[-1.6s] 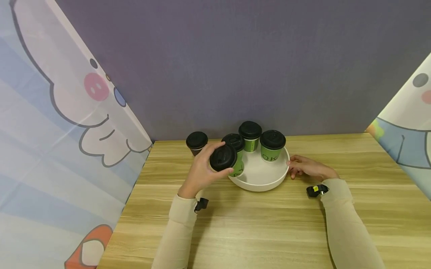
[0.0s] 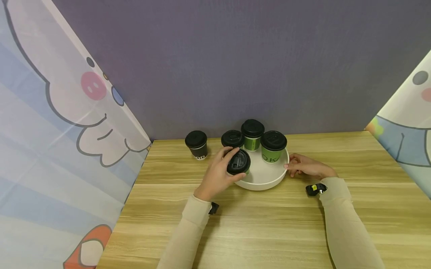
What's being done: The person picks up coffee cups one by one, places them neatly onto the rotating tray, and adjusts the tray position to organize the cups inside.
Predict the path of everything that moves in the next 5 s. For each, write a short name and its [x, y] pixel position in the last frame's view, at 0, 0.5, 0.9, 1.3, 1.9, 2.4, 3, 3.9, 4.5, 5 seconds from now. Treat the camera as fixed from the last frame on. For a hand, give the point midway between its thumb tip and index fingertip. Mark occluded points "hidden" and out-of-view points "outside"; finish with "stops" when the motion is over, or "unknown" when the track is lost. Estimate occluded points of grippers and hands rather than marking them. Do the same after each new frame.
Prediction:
green paper coffee cup with black lid: [239, 164] [239, 162] [240, 162] [239, 161] [237, 160] [232, 155] stops
left hand: [243, 163] [243, 161] [243, 161] [242, 160] [239, 159] [211, 146] [201, 145] [201, 149] [199, 150] [196, 145]

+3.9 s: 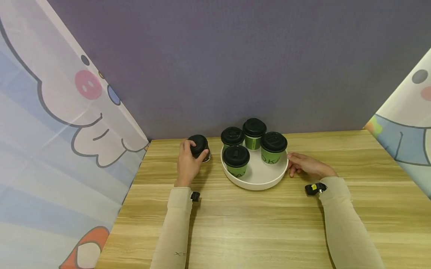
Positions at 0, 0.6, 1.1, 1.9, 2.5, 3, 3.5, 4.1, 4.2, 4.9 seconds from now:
black paper coffee cup with black lid: [199, 148] [199, 149] [197, 150] [203, 152] [207, 157] [221, 160] [235, 162] [246, 164] [246, 164] [249, 166]
left hand: [199, 149] [198, 150] [195, 146] [202, 144] [209, 151] [225, 157] [240, 159] [251, 163] [251, 163] [255, 165]

